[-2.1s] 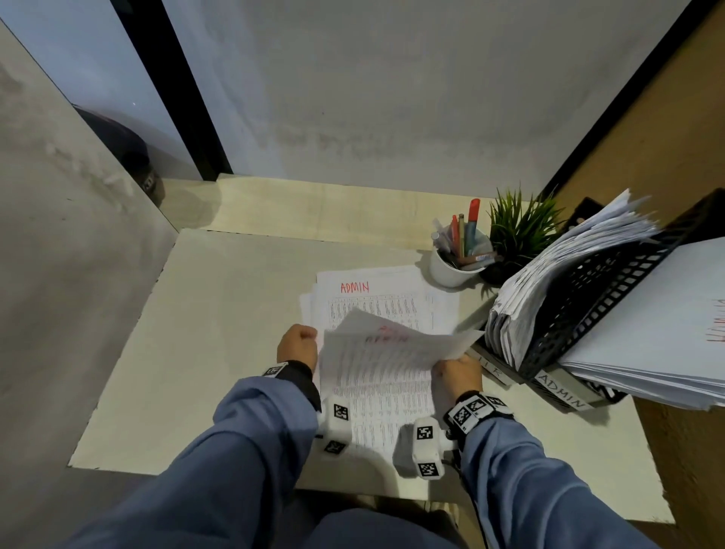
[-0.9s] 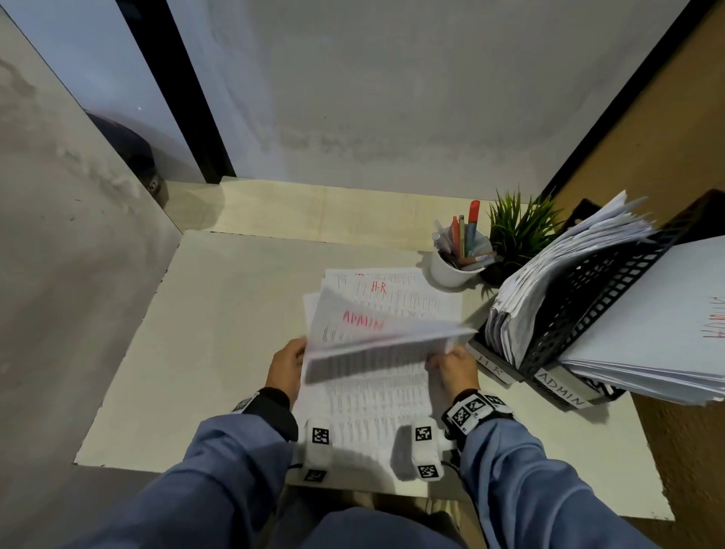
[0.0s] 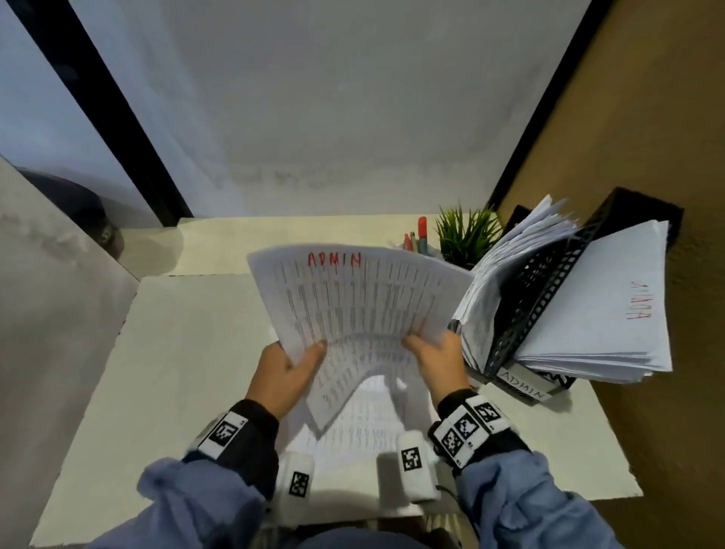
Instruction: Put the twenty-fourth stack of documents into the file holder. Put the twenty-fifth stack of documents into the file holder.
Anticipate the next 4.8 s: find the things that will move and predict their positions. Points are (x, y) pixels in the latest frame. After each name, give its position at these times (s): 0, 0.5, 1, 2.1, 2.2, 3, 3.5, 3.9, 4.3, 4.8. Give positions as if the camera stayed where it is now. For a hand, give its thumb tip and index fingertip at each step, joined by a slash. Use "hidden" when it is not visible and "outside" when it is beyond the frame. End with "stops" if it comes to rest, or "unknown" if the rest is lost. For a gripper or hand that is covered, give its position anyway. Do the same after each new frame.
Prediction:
stack of printed sheets marked ADMIN: (360, 317) (601, 232) (643, 273) (604, 299) stops
stack of printed sheets marked HR: (362, 424) (362, 424) (362, 424) (362, 424) (362, 424) (350, 373) (352, 385) (353, 398) stops
left hand: (326, 342)/(330, 339) (541, 272)/(572, 260) (566, 317)/(596, 280) (396, 379)/(402, 381) (333, 379)/(335, 373) (298, 398)/(308, 393) (315, 356)/(303, 373) (300, 367)/(304, 363) (274, 393)/(293, 391) (287, 373)/(291, 381)
right hand: (405, 339)/(403, 326) (631, 321)/(644, 325) (642, 303)/(649, 292) (480, 319)/(463, 310) (420, 370)/(410, 367) (393, 395)/(396, 378) (412, 392)/(405, 383) (397, 403)/(401, 390) (405, 390)/(406, 379) (412, 392)/(407, 364)

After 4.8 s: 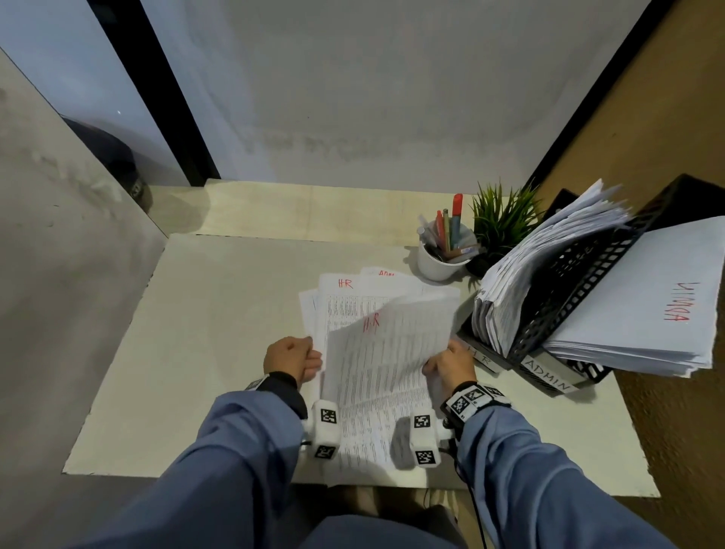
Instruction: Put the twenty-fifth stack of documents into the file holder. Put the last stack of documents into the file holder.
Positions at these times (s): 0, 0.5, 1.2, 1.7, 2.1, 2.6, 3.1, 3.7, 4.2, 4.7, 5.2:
stack of printed sheets marked HR: (379, 374) (382, 365) (377, 368) (383, 277) (367, 283) (541, 164) (643, 211) (576, 255) hidden hidden hidden
stack of printed sheets marked ADMIN: (387, 277) (387, 277) (387, 277) (387, 277) (387, 277) (387, 277) (387, 277) (387, 277) (387, 277) (381, 346) (376, 360)
left hand: (309, 339)/(313, 347) (311, 346)/(321, 351) (310, 360)/(315, 361) (334, 291)/(327, 273) (333, 309)/(336, 304) (474, 189)/(463, 190) (584, 202)/(582, 199) (569, 197)/(543, 224) (334, 330)/(317, 325) (331, 352)/(317, 356) (295, 348)/(306, 337)
right hand: (433, 370)/(430, 342) (431, 379)/(433, 360) (428, 371)/(433, 361) (421, 282)/(431, 269) (429, 293)/(422, 283) (541, 255)/(539, 261) (592, 242)/(586, 240) (559, 238)/(568, 231) (430, 368)/(435, 368) (414, 356)/(420, 356) (431, 374)/(426, 354)

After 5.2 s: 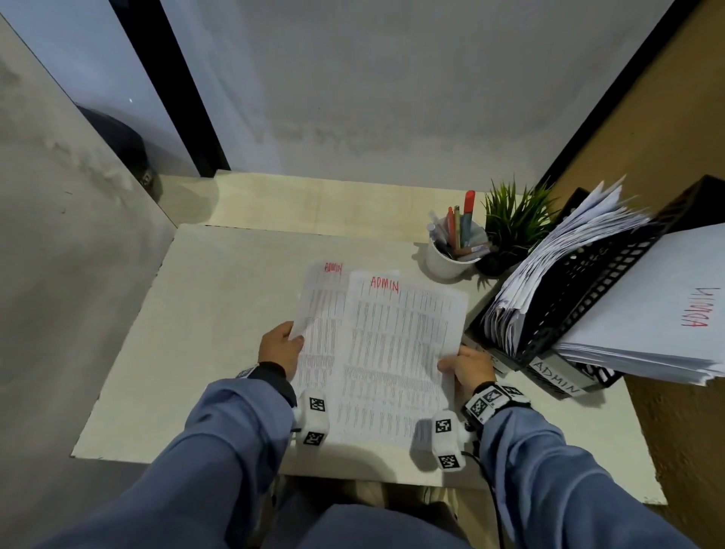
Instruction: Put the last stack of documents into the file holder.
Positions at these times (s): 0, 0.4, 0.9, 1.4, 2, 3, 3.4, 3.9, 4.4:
stack of printed sheets marked ADMIN: (383, 357) (379, 364) (381, 366) (385, 367) (377, 275) (522, 271) outside (664, 285) (634, 294)
left hand: (301, 342)/(312, 331) (319, 358)/(337, 346) (336, 344)/(329, 346) (319, 337)/(334, 329) (333, 279)/(327, 259) (549, 255)/(505, 275) (717, 265)/outside (630, 318)/(654, 286) (560, 367)/(563, 335)
right hand: (437, 372)/(432, 352) (429, 366)/(435, 352) (439, 365)/(435, 356) (426, 362)/(432, 358) (435, 284)/(433, 266) (683, 289)/(707, 266) (692, 336)/(684, 341) outside outside

